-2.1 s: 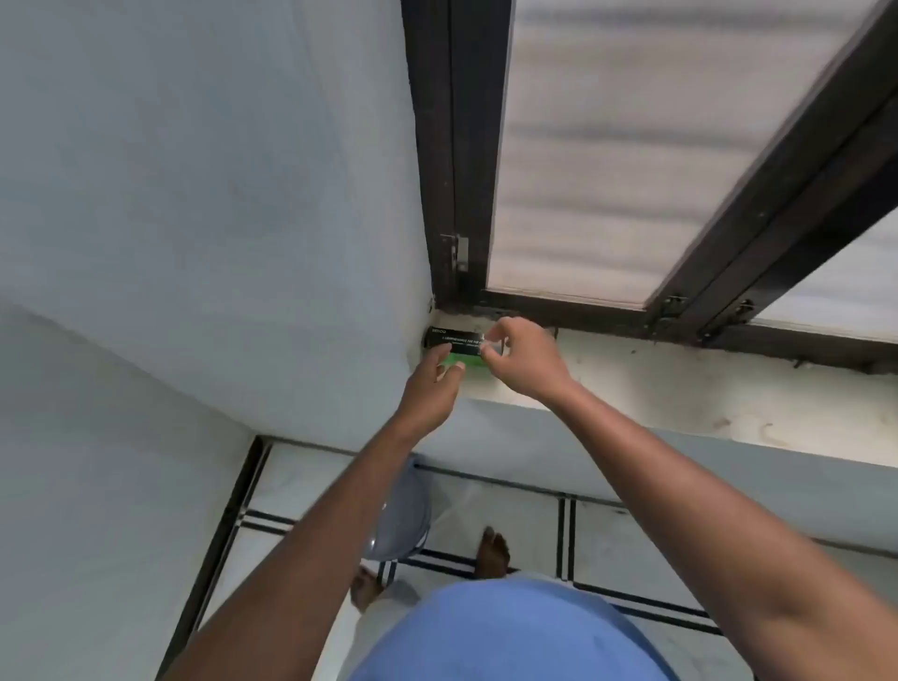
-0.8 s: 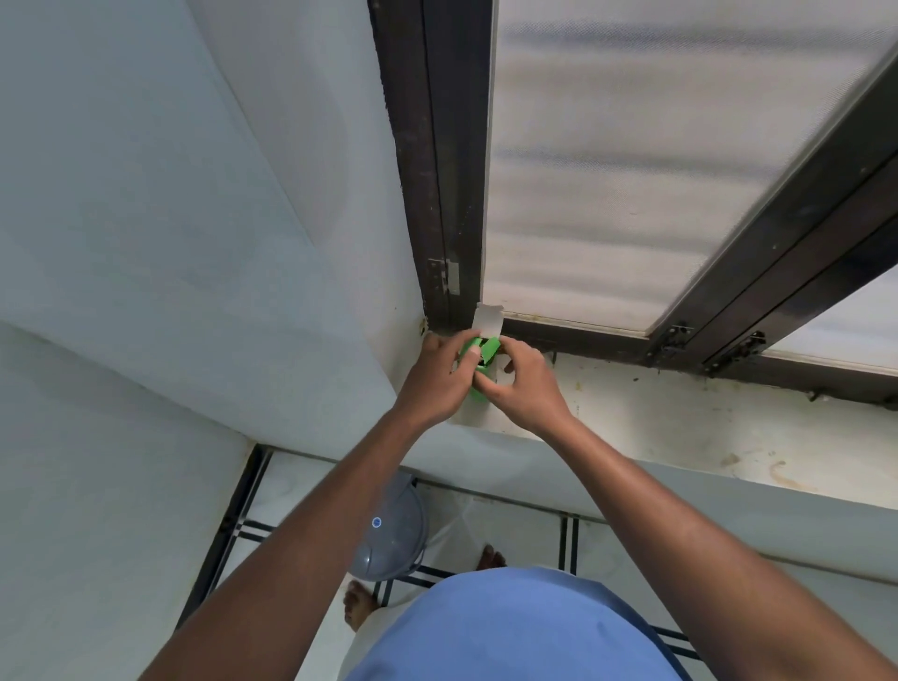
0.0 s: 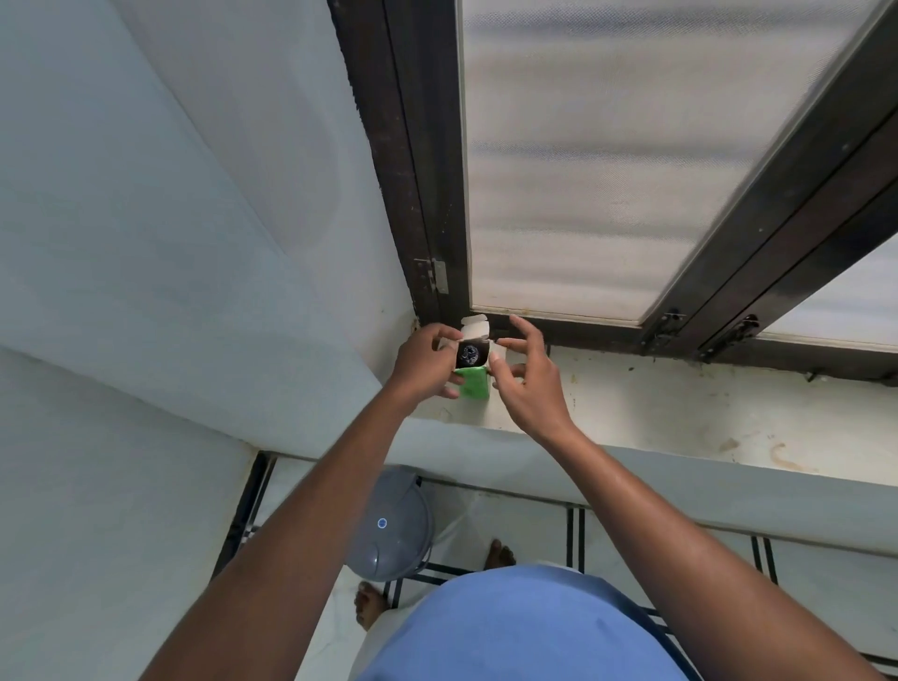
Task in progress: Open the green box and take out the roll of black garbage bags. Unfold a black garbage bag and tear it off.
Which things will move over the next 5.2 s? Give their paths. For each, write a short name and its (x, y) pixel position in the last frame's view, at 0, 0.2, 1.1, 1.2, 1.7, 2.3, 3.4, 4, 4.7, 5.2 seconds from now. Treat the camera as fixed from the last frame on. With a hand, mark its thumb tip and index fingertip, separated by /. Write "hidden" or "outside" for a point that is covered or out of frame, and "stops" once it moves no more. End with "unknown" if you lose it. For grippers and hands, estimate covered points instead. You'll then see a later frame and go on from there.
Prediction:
roll of black garbage bags: (471, 354) (470, 356) (481, 354) (481, 355) (480, 340) (449, 353) (474, 350) (445, 347) (433, 374) (434, 381)
single black garbage bag: hidden hidden hidden hidden hidden hidden (508, 350) (511, 345) (498, 393) (524, 389)
left hand: (448, 344)/(458, 336) (450, 347)/(459, 340) (481, 344)/(479, 335) (485, 354)/(475, 349) (490, 345)/(470, 347) (418, 312)/(414, 328) (469, 332)/(477, 345) (457, 336)/(461, 337) (445, 366)/(459, 366) (461, 347)/(459, 346)
right hand: (495, 353)/(509, 318) (488, 363)/(488, 341) (472, 376)/(482, 334) (472, 377)/(483, 334) (472, 383)/(495, 339) (497, 341)/(491, 329) (510, 350)/(484, 355) (540, 353)/(523, 358) (474, 341)/(486, 351) (511, 344)/(539, 349)

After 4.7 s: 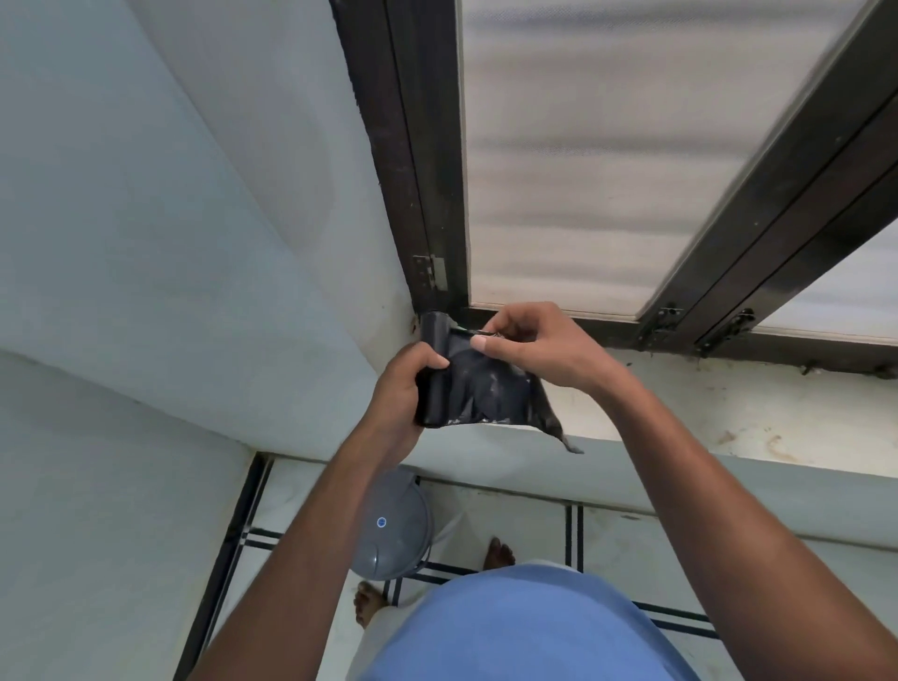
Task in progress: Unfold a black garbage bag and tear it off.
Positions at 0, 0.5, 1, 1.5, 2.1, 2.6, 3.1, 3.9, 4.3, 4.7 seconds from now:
roll of black garbage bags: (434, 369) (435, 377) (460, 359) (433, 364) (444, 361) (428, 362) (435, 365) (435, 372) (436, 374) (442, 380)
single black garbage bag: (498, 388) (524, 383) (557, 420) (521, 375) (547, 406) (524, 371) (516, 380) (529, 380) (529, 389) (535, 399)
left hand: (445, 361)/(459, 361) (462, 342)/(458, 342) (461, 319)/(486, 333) (434, 321)/(451, 329) (446, 320)/(464, 331) (444, 322)/(453, 321) (427, 317)/(453, 324) (442, 340)/(454, 346) (443, 346)/(457, 348) (448, 354)/(457, 353)
right hand: (474, 336)/(486, 346) (511, 339)/(539, 343) (491, 333)/(504, 317) (494, 340)/(530, 339) (472, 336)/(489, 331) (504, 323)/(519, 330) (485, 338)/(511, 342) (507, 341)/(529, 337) (479, 350)/(501, 348) (482, 362)/(511, 368)

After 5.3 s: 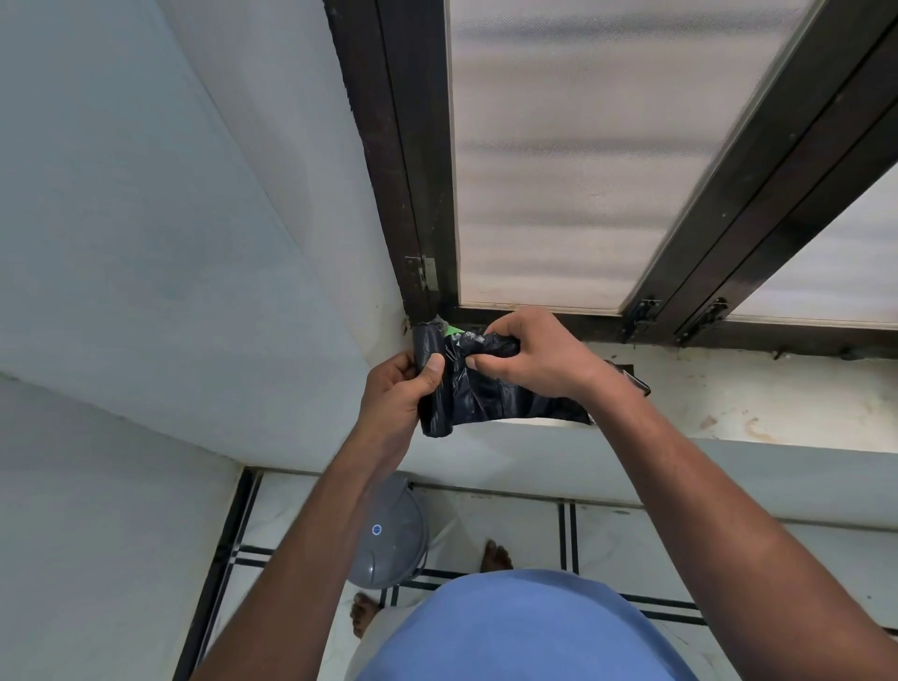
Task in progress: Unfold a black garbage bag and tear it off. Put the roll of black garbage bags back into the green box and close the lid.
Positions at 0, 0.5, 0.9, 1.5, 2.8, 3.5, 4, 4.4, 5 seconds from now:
green and black cardboard box: (453, 331) (453, 331) (453, 331) (453, 331) (453, 331) (453, 331) (474, 344) (454, 331) (497, 353)
roll of black garbage bags: (432, 379) (418, 359) (442, 371) (459, 384) (458, 371) (456, 398) (406, 435) (380, 449) (429, 369)
single black garbage bag: (526, 393) (561, 408) (600, 383) (599, 365) stops
left hand: (437, 361)/(446, 356) (419, 337)/(427, 333) (444, 350)/(455, 347) (461, 366)/(460, 359) (431, 376)/(422, 376) (449, 346)/(454, 362) (411, 410)/(411, 449) (381, 423)/(389, 461) (432, 345)/(428, 393)
right hand: (473, 359)/(498, 371) (483, 378)/(493, 375) (483, 366)/(507, 374) (530, 343)/(570, 310) (493, 353)/(493, 354) (497, 380)/(503, 351) (458, 362)/(472, 326) (451, 345)/(446, 299) (457, 356)/(474, 330)

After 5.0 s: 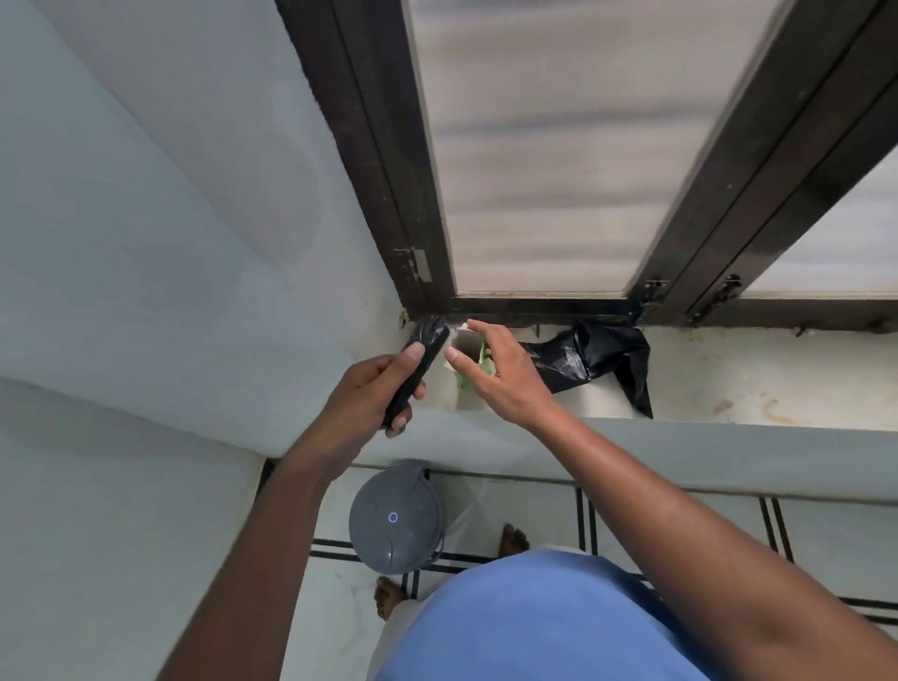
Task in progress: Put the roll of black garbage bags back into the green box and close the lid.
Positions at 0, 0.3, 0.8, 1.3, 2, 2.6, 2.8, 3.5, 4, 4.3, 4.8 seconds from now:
green and black cardboard box: (473, 355) (479, 361) (471, 359) (481, 342) (471, 350) (469, 356) (468, 358) (472, 352) (469, 357) (470, 356) (441, 359)
roll of black garbage bags: (417, 368) (445, 337) (463, 344) (477, 335) hidden hidden hidden hidden hidden hidden hidden
left hand: (417, 343)/(418, 391) (456, 343)/(437, 344) (435, 337)/(458, 312) (461, 378)/(452, 363) (463, 343)/(442, 326) (453, 354)/(462, 329) (446, 354)/(466, 340) (488, 365)/(465, 355) (485, 370)/(464, 364) (486, 372)/(454, 342) (449, 359)/(444, 367)
right hand: (450, 350)/(469, 321) (450, 358)/(471, 323) (454, 368)/(469, 325) (463, 355)/(511, 300) (481, 345)/(488, 331) (488, 335)/(485, 330) (483, 328)/(484, 321) (471, 353)/(478, 323) (469, 366)/(472, 324) (467, 358)/(473, 325) (496, 370)/(498, 348)

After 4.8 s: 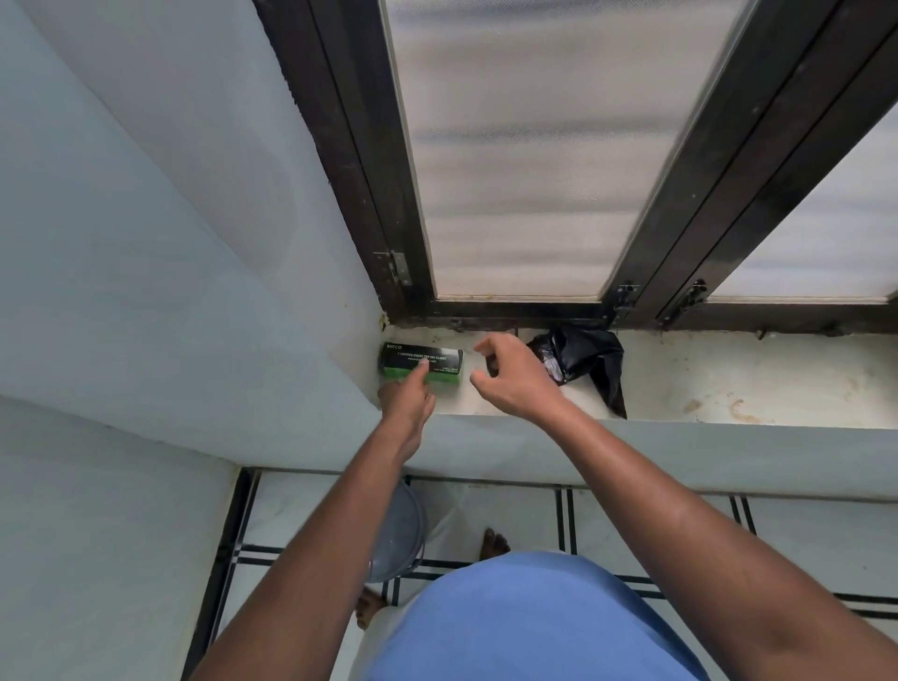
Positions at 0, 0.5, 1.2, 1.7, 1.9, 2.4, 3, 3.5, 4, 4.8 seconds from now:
single black garbage bag: (579, 359) (568, 365) (410, 402) (384, 478) (353, 563) outside outside outside outside outside
left hand: (429, 361)/(424, 370) (459, 413)/(461, 422) (399, 403)/(409, 423) (372, 438)/(363, 463) (354, 485)/(324, 494) (189, 581)/(224, 579) (202, 659)/(222, 666) (197, 589)/(237, 593) (229, 598)/(229, 588) (152, 576)/(206, 558)
right hand: (475, 372)/(477, 351) (536, 393)/(529, 381) (426, 411)/(464, 388) (442, 468)/(442, 475) (386, 504)/(414, 514) (272, 646)/outside outside (293, 667)/(383, 588) (325, 634)/(318, 627) (422, 636)/(398, 605)

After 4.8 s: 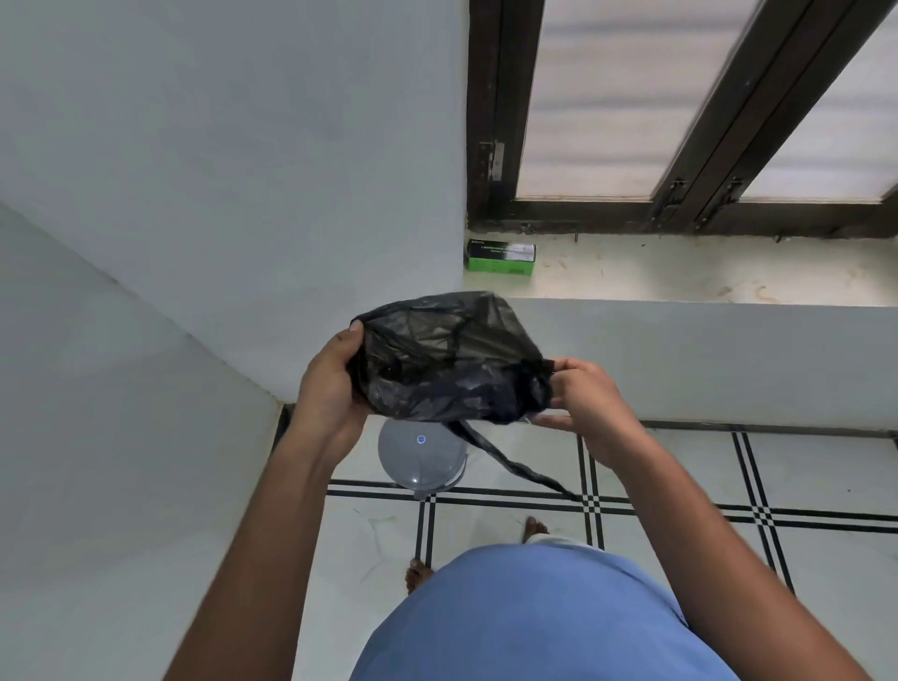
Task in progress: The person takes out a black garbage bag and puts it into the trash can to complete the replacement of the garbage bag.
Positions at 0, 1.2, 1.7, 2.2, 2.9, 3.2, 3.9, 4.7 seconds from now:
single black garbage bag: (449, 361) (461, 380) (460, 382) (452, 398) (458, 443) (451, 388) (446, 379) (427, 368)
left hand: (363, 330)/(390, 332) (375, 344)/(396, 345) (377, 339)/(398, 352) (371, 386)/(373, 389) (399, 441)/(391, 446) (354, 335)/(361, 318) (337, 341)/(340, 312) (297, 341)/(299, 326)
right hand: (553, 393)/(530, 377) (497, 360)/(507, 349) (541, 315)/(513, 332) (547, 386)/(547, 388) (525, 452)/(537, 445) (535, 326)/(527, 335) (554, 320)/(542, 317) (550, 335)/(558, 325)

